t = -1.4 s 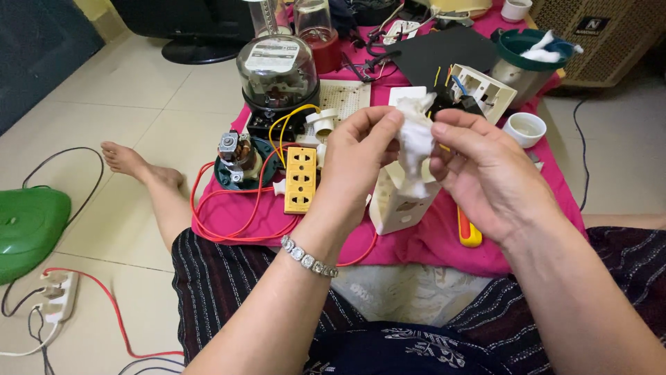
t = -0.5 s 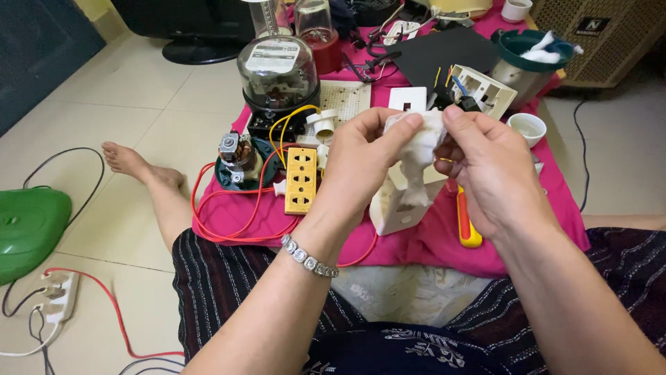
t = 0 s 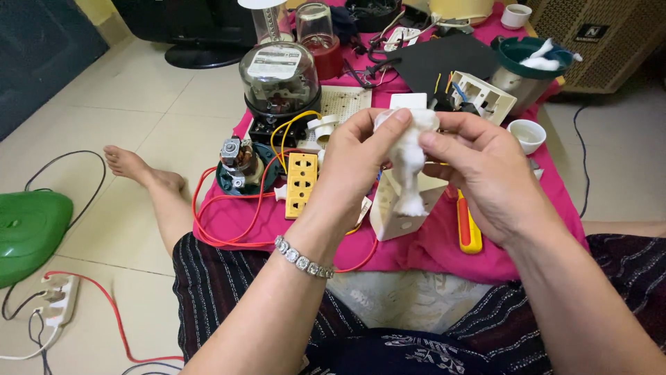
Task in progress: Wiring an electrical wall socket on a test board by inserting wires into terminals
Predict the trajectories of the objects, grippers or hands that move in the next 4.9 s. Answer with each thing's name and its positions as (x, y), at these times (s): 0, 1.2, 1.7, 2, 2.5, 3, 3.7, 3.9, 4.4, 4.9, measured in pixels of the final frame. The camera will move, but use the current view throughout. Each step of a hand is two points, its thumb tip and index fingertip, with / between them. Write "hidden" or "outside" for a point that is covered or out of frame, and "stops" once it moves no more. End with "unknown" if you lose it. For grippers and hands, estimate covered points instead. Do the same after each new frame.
white cotton wad: (409, 154) (414, 150) (425, 167) (394, 172) (403, 175) (396, 172) (412, 189) (416, 169) (423, 164) (415, 163)
left hand: (399, 118)/(405, 127) (406, 136)/(403, 121) (425, 219)/(398, 154) (403, 207)/(399, 178) (411, 210)/(399, 181) (423, 214)/(396, 185) stops
right hand: (432, 140)/(424, 122) (434, 144)/(414, 144) (433, 178)/(435, 168) (393, 189)/(393, 183) (409, 189)/(403, 181) (397, 182)/(394, 180) (408, 194)/(403, 187) (417, 179)/(415, 172) (424, 168)/(423, 163) (420, 163)/(418, 160)

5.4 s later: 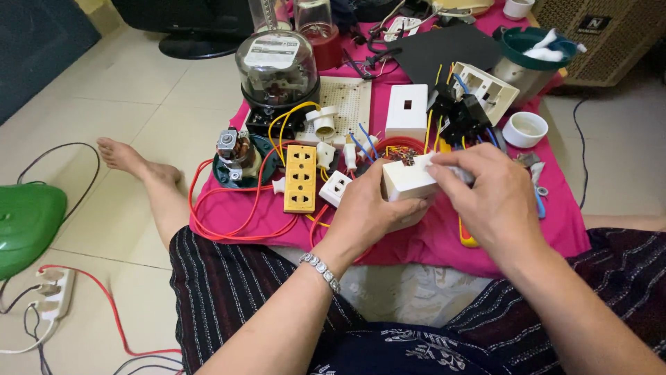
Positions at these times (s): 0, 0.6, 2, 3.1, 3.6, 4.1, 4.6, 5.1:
white cotton wad: (437, 164) (396, 173) (398, 187) (451, 185) (430, 178) (384, 187) (397, 199) (448, 194)
white socket box with blue wires: (408, 190) (405, 195) (407, 192) (416, 200) (405, 199) stops
left hand: (421, 208)/(399, 175) (414, 207)/(401, 175) (408, 202)/(399, 176) (416, 227)/(398, 174) (407, 222)/(387, 184) (403, 220)/(387, 187) (401, 218)/(386, 184) (405, 223)/(386, 185)
right hand: (439, 171)/(439, 163) (402, 178)/(401, 175) (404, 190)/(402, 183) (443, 188)/(444, 178) (431, 182)/(429, 177) (386, 185)/(380, 178) (390, 202)/(387, 195) (441, 196)/(440, 190)

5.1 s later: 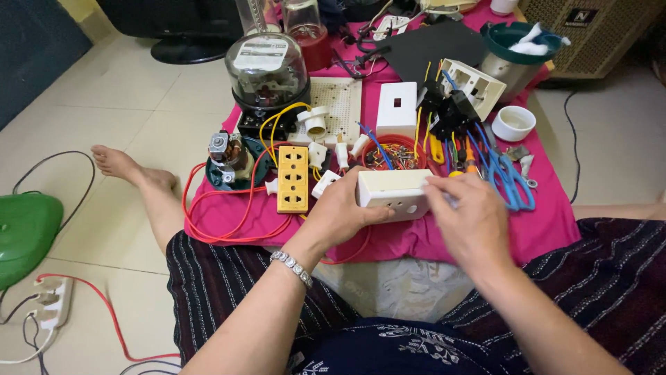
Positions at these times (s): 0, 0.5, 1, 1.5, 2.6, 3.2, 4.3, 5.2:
white cotton wad: (435, 186) (429, 174) (410, 167) (354, 183) (436, 180) (444, 185) (376, 177) (432, 184)
white socket box with blue wires: (395, 195) (397, 194) (395, 195) (400, 193) (395, 193) (398, 195) (393, 195) (416, 193)
left hand: (393, 216)/(374, 180) (394, 217)/(375, 180) (392, 218)/(373, 182) (385, 218)/(374, 182) (392, 217)/(373, 182) (391, 217)/(374, 181) (390, 216)/(375, 179) (426, 208)/(399, 183)
right hand: (428, 189)/(428, 183) (430, 178)/(428, 172) (412, 169)/(410, 166) (351, 194)/(344, 186) (435, 184)/(436, 181) (446, 188)/(444, 185) (377, 178)/(375, 173) (433, 176)/(431, 174)

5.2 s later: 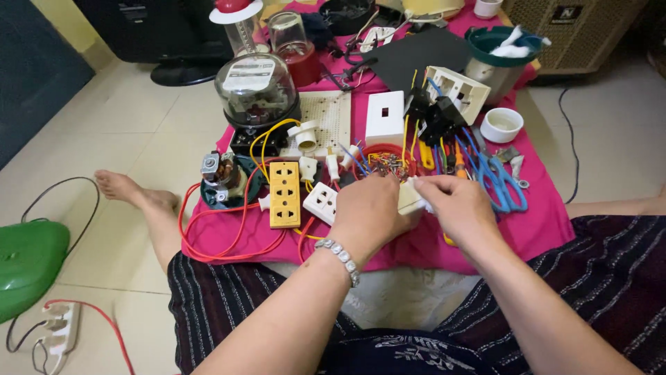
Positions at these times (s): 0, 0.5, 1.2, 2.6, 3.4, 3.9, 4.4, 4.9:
white cotton wad: (420, 194) (397, 165) (389, 162) (393, 171) (379, 186) (397, 160) (371, 162) (365, 188)
white socket box with blue wires: (404, 204) (400, 198) (383, 198) stops
left hand: (414, 219)/(387, 195) (412, 195)/(392, 168) (390, 206)/(375, 175) (389, 211)/(370, 177) (388, 207)/(369, 186) (392, 211)/(370, 182) (388, 210)/(370, 184) (380, 205)/(368, 187)
right hand: (420, 186)/(419, 184) (403, 170)/(396, 158) (389, 169)/(387, 165) (390, 176)/(390, 174) (373, 190)/(371, 186) (401, 166)/(398, 164) (375, 164)/(374, 162) (363, 193)/(359, 188)

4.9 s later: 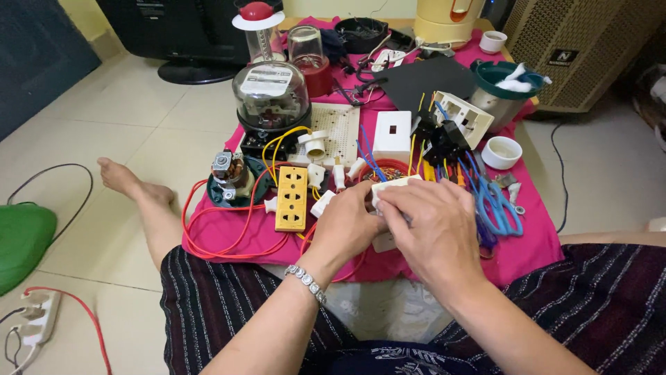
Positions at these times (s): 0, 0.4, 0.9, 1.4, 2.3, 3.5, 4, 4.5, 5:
white cotton wad: (381, 199) (403, 175) (378, 205) (396, 202) (401, 204) (392, 195) (374, 180) (382, 192) (397, 212)
left hand: (393, 217)/(380, 198) (402, 222)/(384, 196) (395, 219)/(382, 197) (406, 225)/(384, 195) (408, 226)/(385, 200) (398, 228)/(379, 186) (399, 230)/(377, 194) (394, 227)/(372, 191) (383, 226)/(369, 189)
right hand: (379, 204)/(374, 199) (408, 178)/(406, 176) (382, 215)/(375, 207) (403, 210)/(397, 201) (410, 208)/(404, 202) (392, 196)/(390, 185) (376, 186)/(374, 177) (383, 198)/(381, 190) (395, 219)/(390, 208)

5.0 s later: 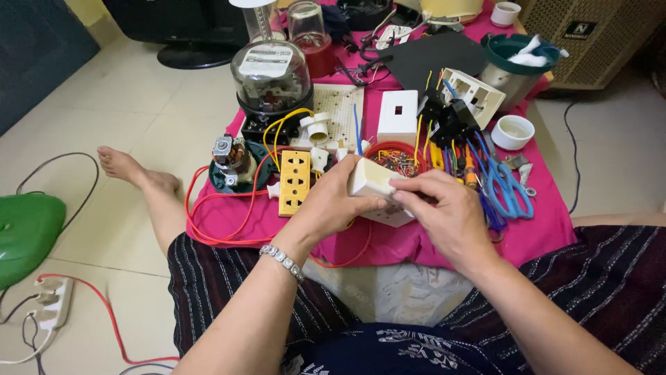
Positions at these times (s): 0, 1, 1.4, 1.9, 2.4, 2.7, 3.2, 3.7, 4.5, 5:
white cotton wad: (399, 191) (424, 193) (384, 170) (412, 199) (426, 189) (432, 188) (462, 164) (389, 171) (397, 166) (380, 159)
white socket box with blue wires: (386, 192) (395, 189) (398, 190) (397, 190) (401, 189) (420, 195) (424, 175) (399, 197) (394, 195) (393, 195)
left hand: (384, 205)/(369, 168) (398, 182)/(380, 152) (405, 206)/(381, 155) (401, 204)/(377, 157) (393, 206)/(387, 135) (401, 182)/(401, 160) (433, 199)/(420, 150) (408, 202)/(391, 162) (407, 202)/(390, 163) (402, 201)/(385, 174)
right hand: (397, 198)/(391, 186) (424, 198)/(422, 187) (388, 182)/(383, 169) (410, 199)/(407, 188) (428, 189)/(428, 180) (435, 189)/(435, 181) (466, 160)/(469, 145) (397, 182)/(389, 177) (400, 175)/(399, 172) (386, 160)/(386, 160)

